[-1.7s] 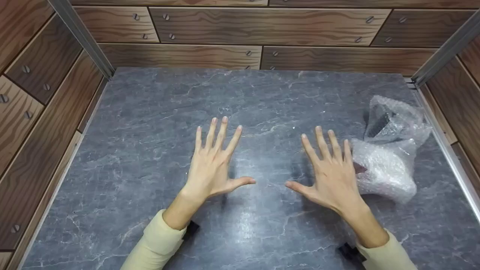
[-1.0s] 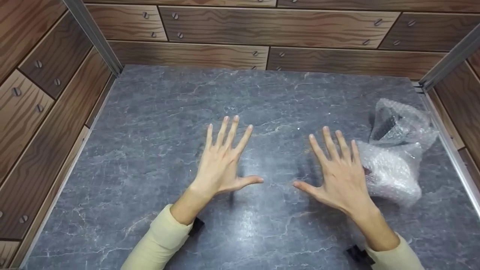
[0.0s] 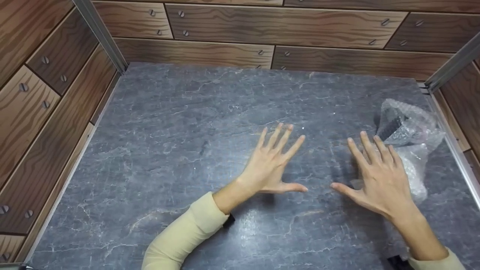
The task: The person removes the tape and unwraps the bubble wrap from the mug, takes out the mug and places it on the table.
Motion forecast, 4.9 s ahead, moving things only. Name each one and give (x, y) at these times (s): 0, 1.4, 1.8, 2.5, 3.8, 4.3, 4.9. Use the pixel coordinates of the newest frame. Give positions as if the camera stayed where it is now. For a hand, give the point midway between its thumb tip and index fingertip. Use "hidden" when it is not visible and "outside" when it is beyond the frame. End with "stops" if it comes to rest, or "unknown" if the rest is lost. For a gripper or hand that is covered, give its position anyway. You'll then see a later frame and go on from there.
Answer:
bubble-wrapped pink and white mug: (412, 171) (412, 171) (412, 171) (389, 171) (385, 172) (378, 170) (370, 166)
left hand: (310, 166) (365, 174) (375, 174) (376, 175) (365, 173) (357, 171) (349, 167)
right hand: (344, 165) (386, 177) (396, 179) (403, 182) (396, 179) (389, 177) (380, 174)

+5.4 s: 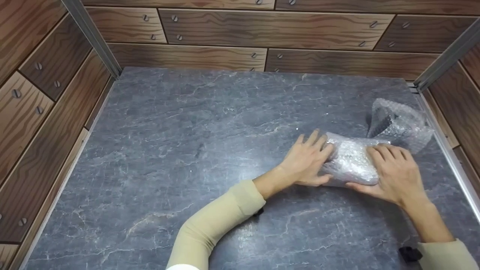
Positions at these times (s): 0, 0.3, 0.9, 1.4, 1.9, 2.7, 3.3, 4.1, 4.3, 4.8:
bubble-wrapped pink and white mug: (350, 160) (343, 159) (330, 156) (320, 153) (311, 151) (300, 150) (292, 148) (281, 147) (278, 146) (274, 146)
left hand: (335, 164) (329, 164) (317, 160) (308, 158) (299, 156) (289, 154) (282, 153) (271, 151) (269, 151) (265, 150)
right hand: (363, 170) (356, 168) (343, 164) (333, 162) (324, 160) (313, 158) (305, 157) (293, 156) (291, 155) (287, 154)

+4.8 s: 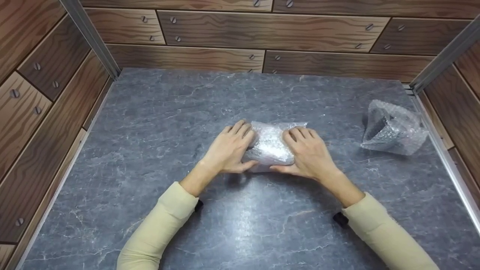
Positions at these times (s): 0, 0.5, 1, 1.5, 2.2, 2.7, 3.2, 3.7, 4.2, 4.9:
left hand: (262, 151) (267, 149) (272, 149) (273, 150) (272, 151) stops
right hand: (284, 155) (285, 155) (290, 155) (294, 159) (295, 161) (296, 159) (297, 157) (300, 157) (303, 161) (300, 161)

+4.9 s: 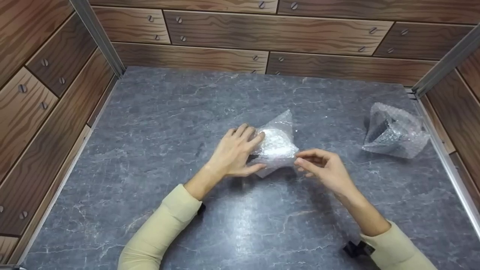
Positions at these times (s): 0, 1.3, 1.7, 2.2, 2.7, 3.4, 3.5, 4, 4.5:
right hand: (302, 162) (290, 160) (287, 161) (285, 161) stops

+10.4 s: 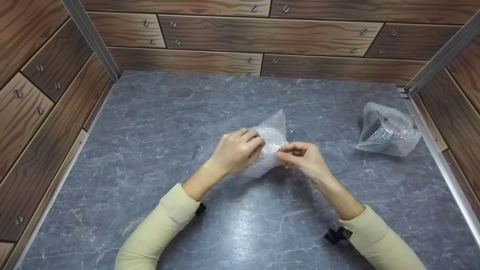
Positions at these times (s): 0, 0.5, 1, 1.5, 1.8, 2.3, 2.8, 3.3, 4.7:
left hand: (268, 148) (267, 141) (264, 133) (263, 125) (263, 125) (260, 133) (256, 140) (253, 136) (251, 118)
right hand: (283, 157) (289, 154) stops

